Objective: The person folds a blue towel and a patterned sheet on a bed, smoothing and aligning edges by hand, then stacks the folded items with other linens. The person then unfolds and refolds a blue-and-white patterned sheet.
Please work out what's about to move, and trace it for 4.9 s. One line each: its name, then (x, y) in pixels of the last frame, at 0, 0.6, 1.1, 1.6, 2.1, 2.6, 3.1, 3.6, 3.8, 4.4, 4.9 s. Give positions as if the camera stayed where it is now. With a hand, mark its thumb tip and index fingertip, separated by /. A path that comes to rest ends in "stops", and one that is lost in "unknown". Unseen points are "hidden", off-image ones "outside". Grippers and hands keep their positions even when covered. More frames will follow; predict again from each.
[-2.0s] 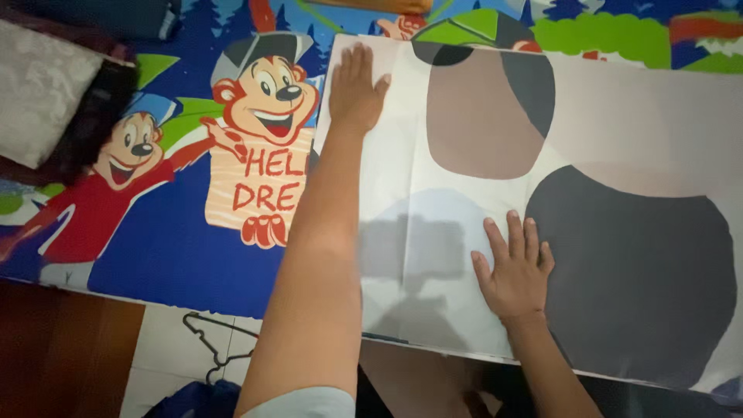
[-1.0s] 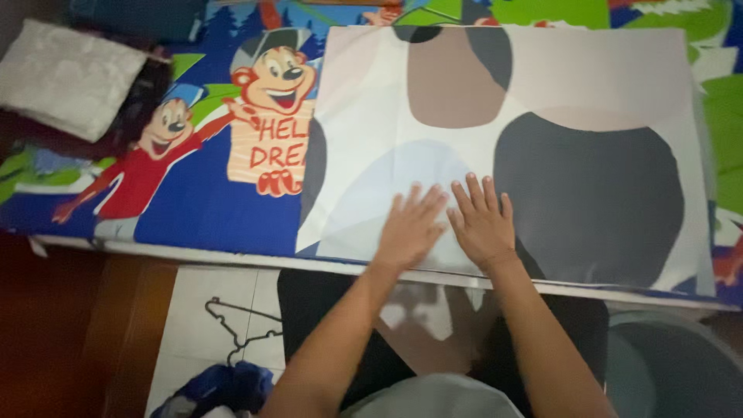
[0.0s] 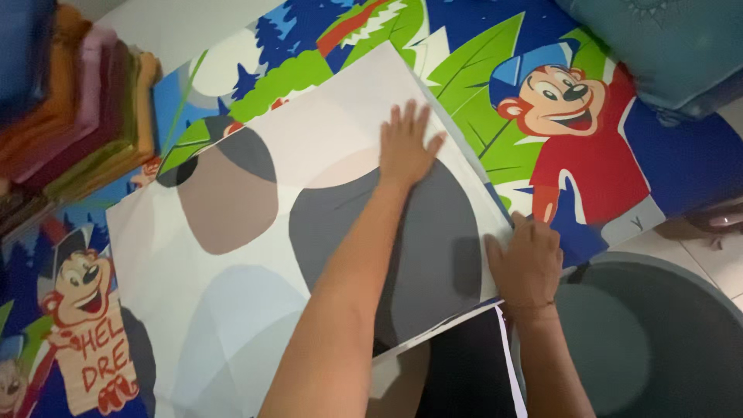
blue, pink and white patterned sheet: (302, 238) (298, 236) (301, 236) (304, 216) (295, 236) (280, 261) (260, 280) (231, 268) (251, 269) (234, 264) (238, 272)
left hand: (444, 136)/(427, 105) (440, 168)/(444, 156) (441, 154)/(439, 132) (417, 61)/(383, 36) (345, 79)/(339, 65) (198, 198)/(187, 161) (176, 234)/(155, 208) (181, 281)/(137, 249) (186, 299)/(150, 275) (183, 334)/(153, 326) (194, 386)/(181, 390)
right hand: (484, 240)/(514, 212) (480, 237)/(491, 230) (498, 243)/(507, 239) (507, 250)/(526, 247) (424, 306)/(424, 288) outside/(243, 404) outside outside/(180, 411) (223, 382)/(217, 367) (255, 286)/(248, 253) (342, 366)/(329, 355)

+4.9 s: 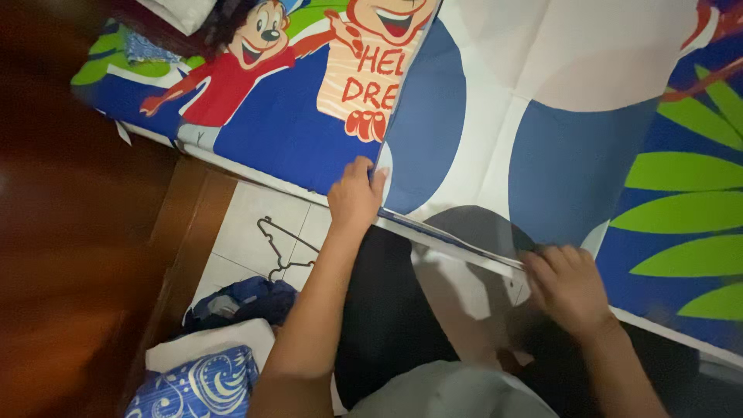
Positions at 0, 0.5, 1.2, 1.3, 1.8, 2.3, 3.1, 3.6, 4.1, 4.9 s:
blue, pink and white patterned sheet: (517, 116) (514, 123) (501, 125) stops
left hand: (383, 174)/(367, 167) (389, 192)/(373, 181) (492, 99)/(492, 62) (513, 110)/(527, 75) (544, 66)/(557, 28) (503, 36)/(498, 2) (533, 8)/outside (547, 11)/outside (497, 4)/outside (490, 7)/outside
right hand: (527, 275)/(525, 257) (553, 286)/(562, 272) (551, 130)/(578, 93) (542, 132)/(561, 94) (560, 77)/(566, 44) (575, 50)/(595, 15) (554, 13)/outside (552, 15)/outside outside (573, 19)/outside

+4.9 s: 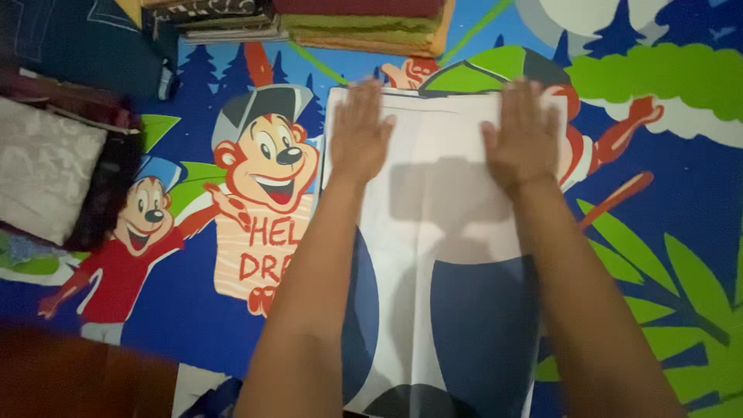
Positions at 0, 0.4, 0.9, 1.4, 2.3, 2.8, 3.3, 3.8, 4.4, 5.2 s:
blue, pink and white patterned sheet: (430, 250) (430, 250) (430, 250) (430, 250) (430, 250) (449, 233) (442, 260) (491, 311) (533, 308) (509, 240)
left hand: (393, 120)/(378, 82) (430, 191)/(431, 157) (411, 143)/(395, 104) (417, 205)/(409, 169) (344, 273)/(311, 246) (350, 333)/(325, 318) (346, 356)/(329, 314) (376, 416)/(379, 384) (384, 383)/(388, 330) (410, 289)/(359, 249)
right hand: (481, 124)/(505, 83) (432, 180)/(442, 144) (465, 127)/(493, 86) (465, 210)/(482, 175) (487, 332)/(518, 290) (538, 398)/(594, 361) (528, 397)/(580, 359) outside outside (638, 232)/(656, 205)

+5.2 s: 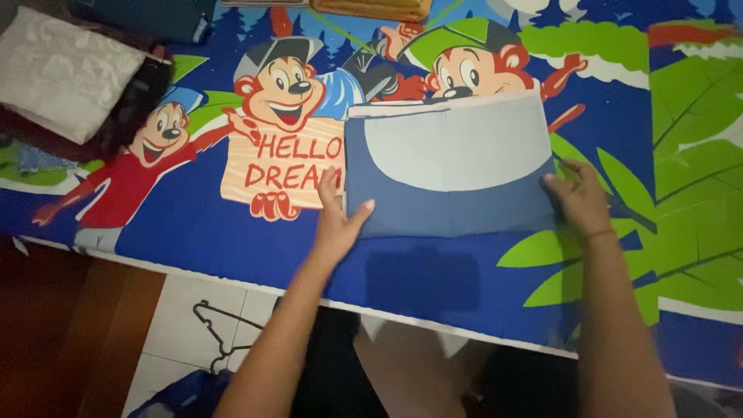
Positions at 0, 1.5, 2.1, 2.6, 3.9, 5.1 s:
blue, pink and white patterned sheet: (449, 168) (449, 207) stops
left hand: (372, 199)/(335, 167) (461, 205)/(460, 166) (448, 195)/(444, 164) (441, 203)/(433, 170) (444, 175)/(427, 137) (393, 213)/(379, 180)
right hand: (547, 179)/(561, 164) (442, 186)/(451, 159) (457, 181)/(467, 150) (462, 191)/(479, 158) (496, 172)/(525, 142) (457, 195)/(469, 166)

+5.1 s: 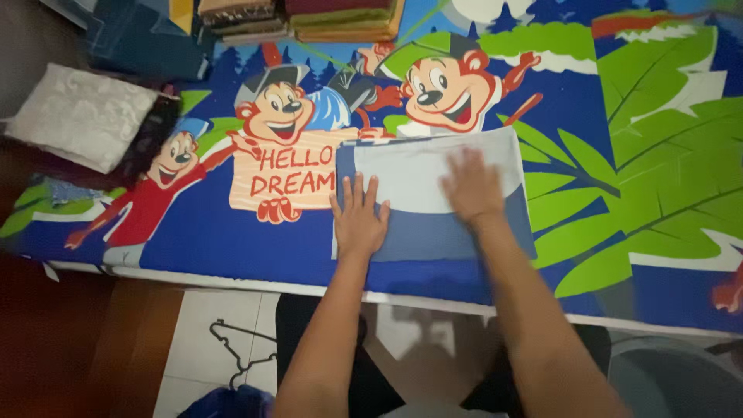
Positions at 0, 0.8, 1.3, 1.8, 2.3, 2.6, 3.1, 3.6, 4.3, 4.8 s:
blue, pink and white patterned sheet: (432, 197) (432, 197) (438, 201) (434, 199) (427, 194) (405, 197) (389, 194) stops
left hand: (389, 205)/(374, 178) (546, 178)/(507, 138) (510, 151)/(489, 122) (463, 162)/(444, 140) (418, 152)/(430, 134) (391, 170)/(422, 153) (368, 204)/(368, 195) (368, 220)/(359, 214) (433, 197)/(445, 181) (388, 168)/(368, 139)
right hand: (445, 185)/(453, 160) (508, 243)/(538, 234) (509, 233)/(534, 226) (507, 219)/(518, 178) (493, 206)/(499, 150) (441, 183)/(453, 127) (395, 216)/(399, 196) (433, 220)/(435, 197) (404, 230)/(411, 202) (404, 224)/(414, 191)

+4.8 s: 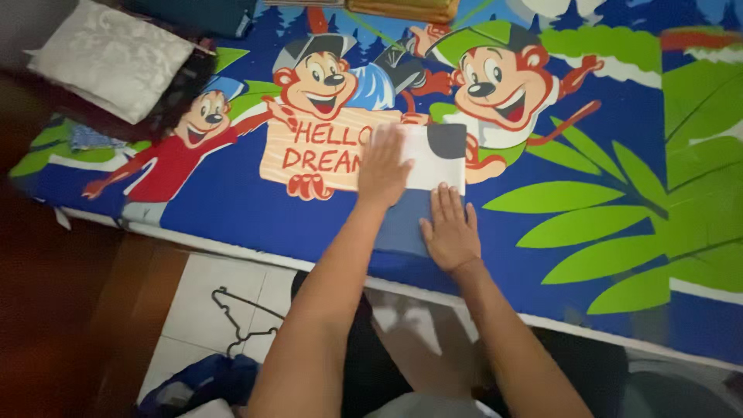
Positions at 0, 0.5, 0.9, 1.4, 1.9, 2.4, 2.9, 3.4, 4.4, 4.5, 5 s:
blue, pink and white patterned sheet: (419, 188) (418, 193) (460, 209) (480, 221) (480, 221) (489, 232) (517, 176) (468, 222) stops
left hand: (416, 163)/(399, 129) (397, 186)/(382, 168) (442, 185)/(445, 156) (491, 219)/(503, 191) (474, 223)/(475, 195) (463, 181)/(437, 146) (417, 180)/(424, 165) (484, 221)/(493, 200) (443, 189)/(428, 157) (433, 199)/(416, 167) (410, 223)/(385, 199)
right hand: (424, 222)/(439, 190) (454, 187)/(466, 188) (479, 225)/(481, 231) (487, 229)/(495, 206) (486, 215)/(511, 188) (518, 232)/(555, 209) (580, 240)/(582, 227) (492, 214)/(505, 189) (478, 210)/(506, 185) (476, 212)/(504, 186) (473, 257)/(502, 230)

